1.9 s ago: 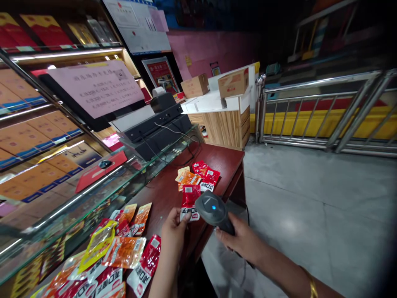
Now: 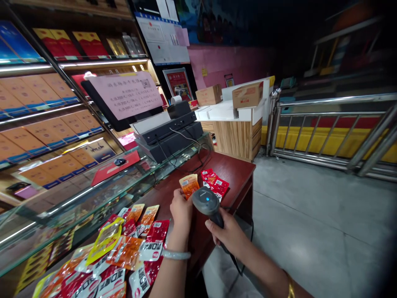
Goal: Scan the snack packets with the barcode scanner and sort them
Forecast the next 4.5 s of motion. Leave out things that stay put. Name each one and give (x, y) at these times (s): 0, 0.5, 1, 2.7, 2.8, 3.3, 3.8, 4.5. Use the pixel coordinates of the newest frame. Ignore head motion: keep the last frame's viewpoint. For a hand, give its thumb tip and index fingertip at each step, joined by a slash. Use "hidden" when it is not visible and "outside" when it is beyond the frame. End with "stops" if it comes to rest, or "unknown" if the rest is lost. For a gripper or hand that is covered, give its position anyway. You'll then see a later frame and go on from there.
gray barcode scanner: (208, 205) (187, 227) (193, 222) (198, 223) (203, 219) (223, 211) (206, 215) (196, 226)
orange snack packet: (189, 185) (163, 200) (128, 219) hidden hidden hidden hidden hidden
orange snack packet: (191, 182) (191, 182) (191, 182) (149, 216) (146, 212) stops
red and white snack packet: (220, 188) (220, 188) (220, 188) (220, 188) (220, 188) (209, 187) (186, 201) (126, 232)
right hand: (203, 220)/(205, 215) (182, 250)/(186, 243) (189, 241)/(195, 236) (193, 244)/(199, 236) (198, 240)/(203, 233) (218, 228)/(220, 222) (200, 235)/(205, 228) (191, 245)/(200, 241)

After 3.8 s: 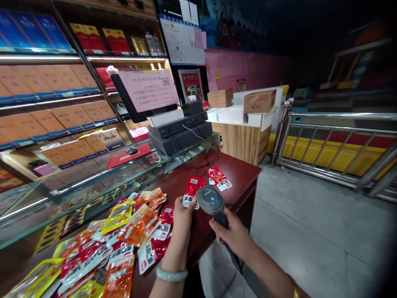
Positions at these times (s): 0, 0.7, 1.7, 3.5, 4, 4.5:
gray barcode scanner: (212, 204) (202, 213) (234, 204) (182, 229) (201, 217) (227, 207)
red and white snack packet: (193, 191) (139, 210) (147, 206) hidden hidden hidden
red and white snack packet: (221, 180) (221, 180) (218, 175) hidden (140, 201) (152, 192)
left hand: (195, 198)/(188, 198) (144, 203)/(128, 206) (217, 185)/(211, 184) unknown
right hand: (206, 219)/(209, 216) (197, 227)/(204, 227) (229, 216)/(228, 212) (176, 250)/(185, 247) (197, 233)/(199, 229) (222, 219)/(221, 213)

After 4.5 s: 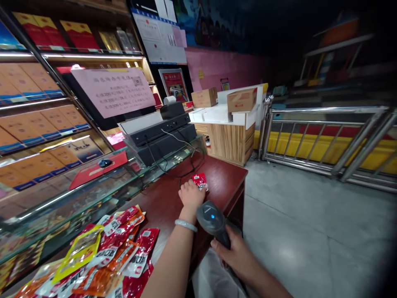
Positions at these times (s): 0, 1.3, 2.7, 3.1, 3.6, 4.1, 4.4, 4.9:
gray barcode scanner: (213, 223) (148, 272) (200, 193) (206, 190) (191, 207) (158, 224) (160, 225) (157, 197)
red and white snack packet: (200, 181) (138, 243) (181, 188) (189, 185) (189, 196) stops
red and white snack packet: hidden hidden hidden hidden hidden (119, 225) (119, 218) (138, 222)
left hand: (205, 186)/(191, 183) (142, 260)/(143, 252) (184, 195)/(182, 197) (191, 191)/(190, 193) (156, 203)/(152, 195) (128, 226)/(117, 222) (125, 224)/(118, 218) (152, 216)/(148, 217)
right hand: (207, 241)/(208, 231) outside/(148, 292) (194, 206)/(200, 209) (200, 201)/(205, 203) (187, 219)/(194, 220) (148, 236)/(159, 230) (151, 239)/(163, 234) (147, 215)/(159, 210)

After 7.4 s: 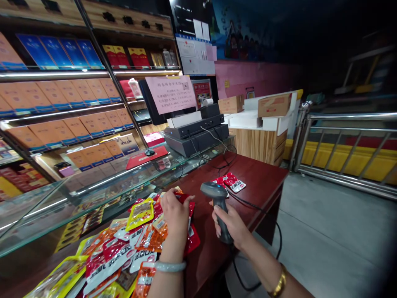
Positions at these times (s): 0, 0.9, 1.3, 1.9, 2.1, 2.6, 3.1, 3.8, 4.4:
gray barcode scanner: (216, 200) (217, 201) (215, 202) (216, 201) (215, 201) (216, 202) (216, 202) (216, 202) (225, 204)
red and white snack packet: (182, 198) (187, 193) (187, 192) (223, 182) stops
red and white snack packet: (185, 218) (185, 218) (185, 218) (185, 218) (186, 215) (183, 198) (185, 195) (207, 204) (207, 204)
left hand: (188, 195)/(177, 190) (183, 191)/(176, 195) (186, 197)/(178, 194) (184, 210)/(175, 208) (190, 210)/(180, 214) (189, 196)/(182, 197) (187, 197)/(183, 196) (199, 197)/(193, 188) (208, 209)/(199, 195)
right hand: (214, 206)/(211, 205) (214, 206)/(212, 206) (213, 208)/(210, 208) (213, 207)/(210, 207) (213, 207)/(211, 207) (213, 207)/(211, 208) (213, 206)/(210, 207) (214, 206)/(214, 211) (222, 209)/(222, 213)

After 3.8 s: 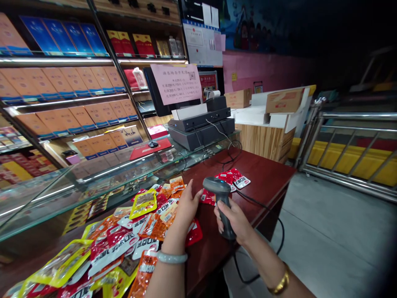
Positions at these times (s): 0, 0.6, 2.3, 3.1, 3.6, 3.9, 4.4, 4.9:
gray barcode scanner: (220, 196) (229, 199) (238, 195) (235, 202) (232, 192) (232, 196) (223, 213) (221, 216)
red and white snack packet: (194, 231) hidden (212, 192) (218, 174) stops
orange snack packet: (177, 185) (177, 185) (177, 185) (182, 179) (209, 182) (208, 184) (212, 180) (212, 180)
orange snack packet: hidden (177, 213) (177, 213) (177, 213) (177, 213) (177, 213) (177, 213) (186, 212)
left hand: (202, 190)/(196, 181) (210, 203)/(202, 188) (211, 202)/(203, 203) (185, 186)/(173, 179) (213, 194)/(207, 195) (217, 194)/(210, 190) (178, 224)/(161, 230) (191, 218)/(175, 214)
right hand: (217, 200)/(217, 206) (226, 204)/(226, 208) (236, 205)/(235, 209) (234, 213)/(236, 218) (231, 204)/(230, 204) (231, 208)/(230, 207) (224, 230)/(226, 228) (222, 234)/(223, 232)

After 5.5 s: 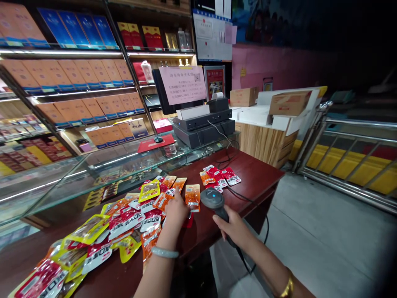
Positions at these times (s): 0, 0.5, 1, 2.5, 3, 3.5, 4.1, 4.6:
gray barcode scanner: (214, 204) (213, 196) (222, 195) (213, 215) (218, 211) (220, 212) (213, 214) (214, 208)
orange snack packet: (192, 198) (195, 186) (209, 173) (214, 177) stops
red and white snack packet: (189, 220) (189, 220) hidden (189, 205) (195, 198) (228, 171) stops
orange snack packet: hidden hidden (169, 202) (169, 202) (169, 202) (178, 204) (183, 198) (193, 196)
left hand: (189, 207)/(180, 194) (191, 197)/(188, 206) (209, 181)/(204, 175) (192, 213)/(184, 209) (200, 199)/(190, 198) (176, 200)/(177, 188) (178, 202)/(173, 195) (187, 199)/(184, 194)
right hand: (212, 216)/(215, 217) (210, 208)/(213, 208) (218, 205)/(222, 209) (212, 230)/(212, 225) (216, 225)/(218, 222) (220, 226)/(220, 223) (213, 230)/(213, 226) (212, 223)/(213, 221)

